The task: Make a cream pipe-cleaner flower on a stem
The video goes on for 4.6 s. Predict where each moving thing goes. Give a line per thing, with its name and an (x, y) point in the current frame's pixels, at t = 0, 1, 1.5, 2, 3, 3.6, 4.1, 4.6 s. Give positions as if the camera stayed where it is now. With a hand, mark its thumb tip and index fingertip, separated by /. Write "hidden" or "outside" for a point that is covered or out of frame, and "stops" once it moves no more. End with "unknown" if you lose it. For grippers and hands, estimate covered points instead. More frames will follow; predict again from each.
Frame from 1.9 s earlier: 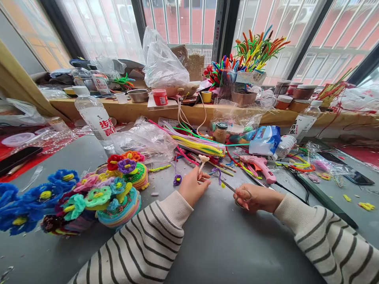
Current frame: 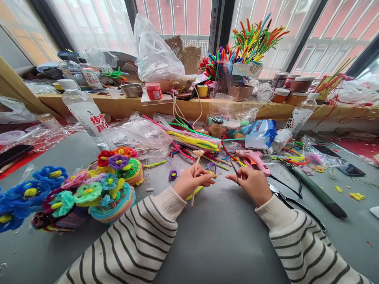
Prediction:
cream pipe-cleaner flower on a stem: (197, 163) (197, 164) (197, 164) (203, 164) (208, 165) (201, 163) stops
small metal scissors: (236, 172) (235, 175) (224, 177) (217, 172) stops
short yellow pipe cleaner: (198, 189) (200, 188) (197, 190) (214, 182) stops
left hand: (215, 177)/(199, 176) (215, 179)/(198, 176) (216, 181)/(197, 176) (220, 187)/(203, 181) (214, 182)/(205, 183) stops
right hand: (226, 177)/(240, 182) (227, 180)/(235, 183) (230, 179)/(232, 178) (218, 184)/(215, 185) (218, 182)/(218, 184) (219, 180)/(217, 183) (220, 179)/(219, 186) (219, 177)/(218, 186)

